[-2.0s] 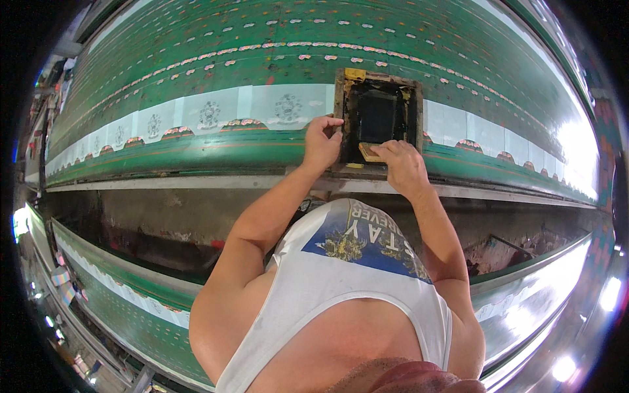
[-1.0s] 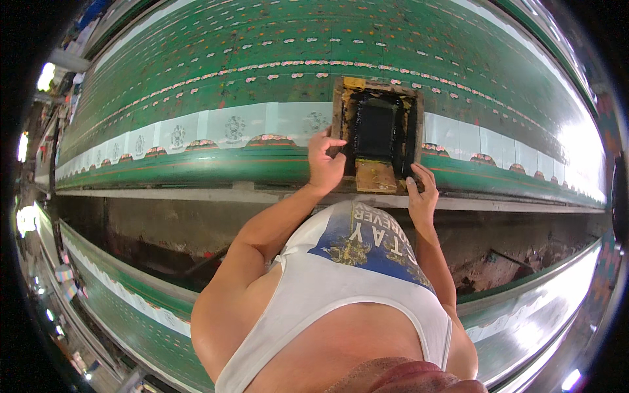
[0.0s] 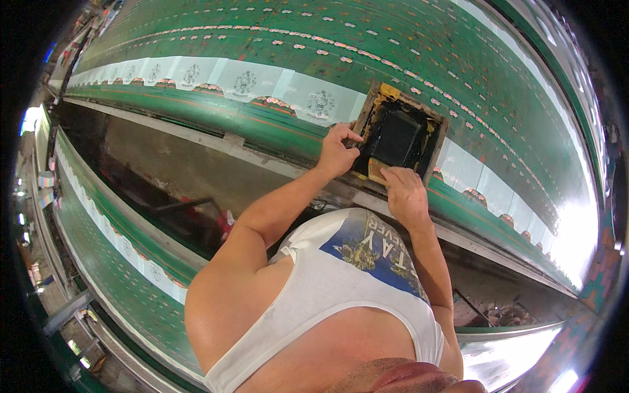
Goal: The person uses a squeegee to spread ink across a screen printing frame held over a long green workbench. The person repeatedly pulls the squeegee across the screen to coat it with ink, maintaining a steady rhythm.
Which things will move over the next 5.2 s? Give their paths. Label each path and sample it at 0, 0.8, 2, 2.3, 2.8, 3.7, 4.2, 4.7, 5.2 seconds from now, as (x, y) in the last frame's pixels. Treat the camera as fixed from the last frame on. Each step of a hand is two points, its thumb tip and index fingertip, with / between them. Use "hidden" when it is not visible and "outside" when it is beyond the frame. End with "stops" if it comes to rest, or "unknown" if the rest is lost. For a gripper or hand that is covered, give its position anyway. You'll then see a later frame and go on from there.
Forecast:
wooden screen printing frame: (396, 140) (396, 146) (435, 160) (456, 176) (455, 176) (454, 178) (454, 176) (472, 184) (496, 203)
small wooden squeegee: (386, 174) (407, 125) (420, 199) (441, 212) (447, 211) (463, 172) (446, 212) (457, 219) (482, 233)
left hand: (355, 150)/(358, 140) (355, 153)/(361, 144) (397, 166)/(402, 160) (420, 180)/(426, 174) (420, 181)/(425, 174) (421, 183)/(424, 180) (421, 182)/(424, 178) (439, 189)/(444, 187) (467, 207)/(472, 205)
right hand: (393, 188)/(385, 172) (419, 138)/(405, 120) (445, 210)/(451, 201) (465, 225)/(469, 215) (446, 223)/(446, 208) (469, 180)/(461, 165) (446, 224)/(444, 206) (477, 228)/(481, 220) (498, 241)/(502, 233)

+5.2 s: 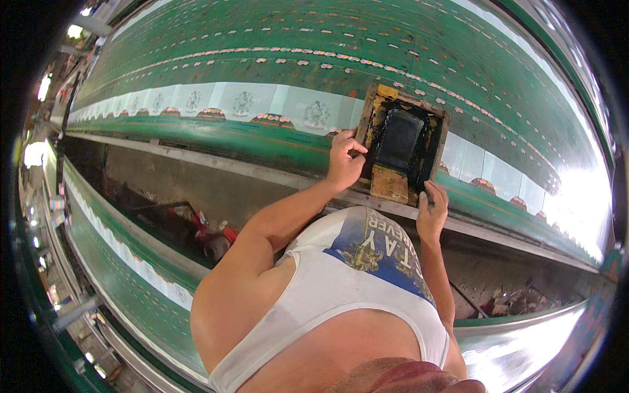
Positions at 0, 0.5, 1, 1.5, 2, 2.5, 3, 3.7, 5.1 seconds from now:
wooden screen printing frame: (400, 143) (400, 142) (399, 146) (400, 143) (399, 144) (437, 154) (465, 166) (460, 171) (479, 174)
small wooden squeegee: (389, 185) (391, 181) (413, 114) (395, 168) (389, 183) (427, 194) (455, 204) (469, 156) (468, 209)
left hand: (359, 156)/(361, 151) (360, 155)/(360, 150) (360, 146)/(362, 142) (360, 148)/(362, 144) (361, 157)/(364, 145) (398, 165)/(403, 157) (427, 176)/(432, 169) (426, 178)/(429, 176) (446, 182)/(450, 181)
right hand: (423, 194)/(426, 182) (397, 193)/(387, 176) (422, 123)/(406, 110) (401, 182)/(390, 162) (404, 194)/(410, 178) (453, 205)/(458, 192) (467, 215)/(472, 204) (478, 162)/(468, 152) (490, 217)/(493, 207)

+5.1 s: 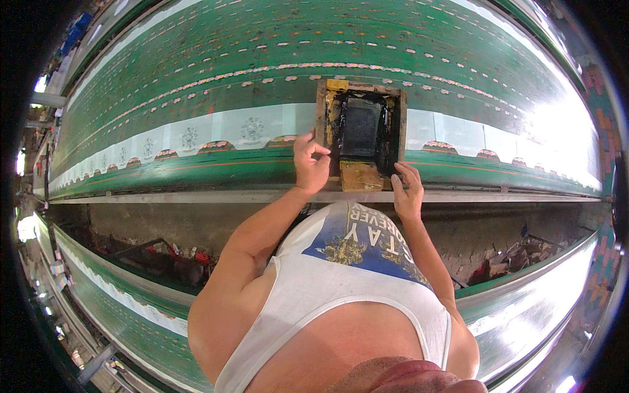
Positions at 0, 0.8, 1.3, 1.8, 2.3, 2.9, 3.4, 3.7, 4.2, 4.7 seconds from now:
wooden screen printing frame: (361, 134) (406, 135) (407, 138) (405, 137) (407, 139) (451, 141) (462, 144) stops
small wooden squeegee: (361, 176) (408, 174) (411, 117) (408, 153) (408, 176) (450, 178) (467, 178) (469, 169) (467, 124) (466, 177)
left hand: (324, 155)/(324, 153) (372, 154)/(372, 153) (372, 150)/(373, 145) (371, 150)/(371, 145) (373, 156)/(376, 146) (420, 159)/(425, 152) (434, 161)/(438, 156) stops
right hand: (394, 176)/(397, 164) (412, 189)/(407, 173) (423, 120)/(410, 113) (418, 163)/(404, 149) (423, 182)/(425, 167) (472, 182)/(474, 170) (471, 190)/(469, 176) (478, 169)/(470, 164) (475, 132)/(466, 122) (474, 185)/(466, 172)

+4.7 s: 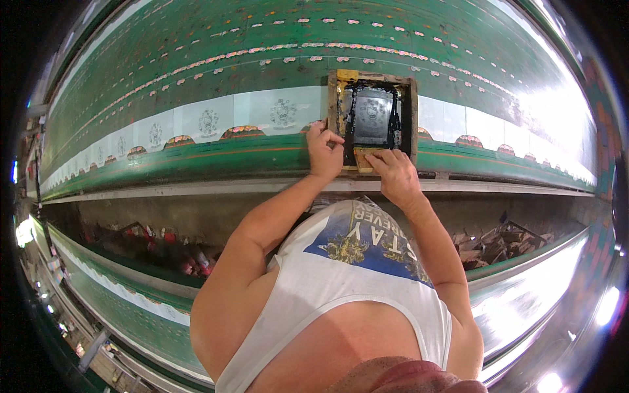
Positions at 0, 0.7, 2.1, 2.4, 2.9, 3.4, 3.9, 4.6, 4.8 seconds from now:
wooden screen printing frame: (371, 122) (420, 124) (441, 130) (439, 130) (438, 130) (463, 131) (489, 140) (484, 139) (482, 139)
small wooden squeegee: (371, 161) (419, 165) (448, 99) (447, 131) (444, 169) (460, 169) (486, 171) (492, 151) (493, 117)
left hand: (338, 144)/(338, 142) (384, 142)/(387, 140) (410, 144)/(411, 145) (411, 146)/(411, 147) (409, 146)/(410, 146) (434, 146)/(437, 146) (462, 149)/(465, 149) (462, 142)/(462, 138) (459, 142)/(457, 139)
right hand: (384, 171)/(369, 155) (445, 171)/(448, 159) (455, 107)/(446, 97) (454, 140)/(443, 127) (448, 181)/(444, 164) (481, 173)/(483, 163) (499, 182)/(502, 171) (501, 153)/(493, 146) (499, 121)/(492, 113)

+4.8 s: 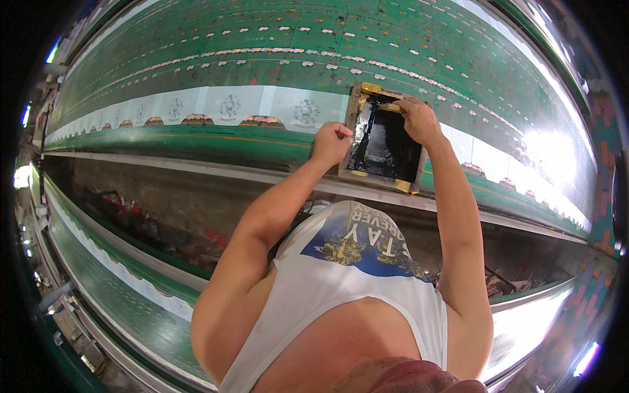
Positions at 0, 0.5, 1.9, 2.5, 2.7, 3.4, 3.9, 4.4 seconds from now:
wooden screen printing frame: (384, 138) (385, 136) (450, 154) (444, 153) (443, 154) (443, 152) (448, 156) (479, 164)
small wooden squeegee: (396, 108) (382, 161) (443, 190) (452, 168) (458, 133) (446, 180) (442, 188) (472, 195)
left hand: (349, 140)/(347, 136) (349, 140)/(347, 137) (415, 164)/(418, 161) (415, 155)/(414, 150) (414, 152)/(412, 149) (412, 152)/(410, 149) (415, 164)/(420, 156) (452, 172)/(457, 168)
right hand: (406, 114)/(394, 104) (394, 171)/(379, 155) (462, 200)/(466, 188) (463, 170)/(452, 162) (465, 139)/(455, 129) (451, 193)/(443, 175) (462, 196)/(468, 184) (488, 207)/(493, 196)

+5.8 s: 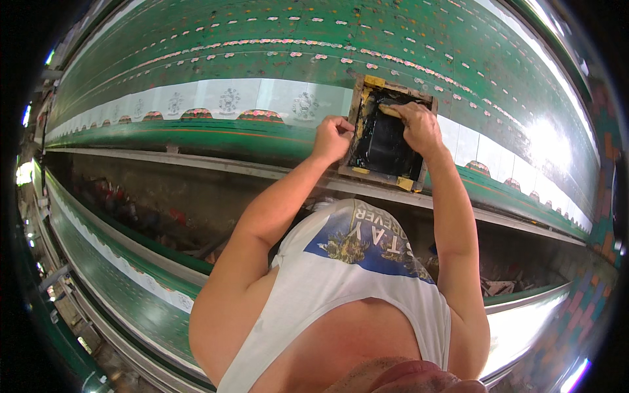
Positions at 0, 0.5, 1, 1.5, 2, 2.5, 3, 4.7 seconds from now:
wooden screen printing frame: (389, 133) (390, 131) (401, 133) (453, 150) (452, 150) (452, 153) (452, 150) (495, 168)
small wooden squeegee: (396, 112) (382, 168) (391, 173) (444, 187) (449, 187) (466, 126) (454, 173) (494, 202)
left hand: (350, 133)/(349, 130) (353, 134)/(352, 128) (359, 144)/(364, 137) (416, 159)/(421, 155) (419, 158)/(421, 155) (422, 149)/(420, 143) (421, 149)/(420, 146) (470, 177)/(472, 174)
right hand: (411, 123)/(394, 107) (391, 182)/(381, 164) (423, 184)/(431, 170) (466, 200)/(471, 188) (452, 198)/(449, 183) (473, 133)/(464, 122) (460, 185)/(452, 169) (496, 210)/(494, 199)

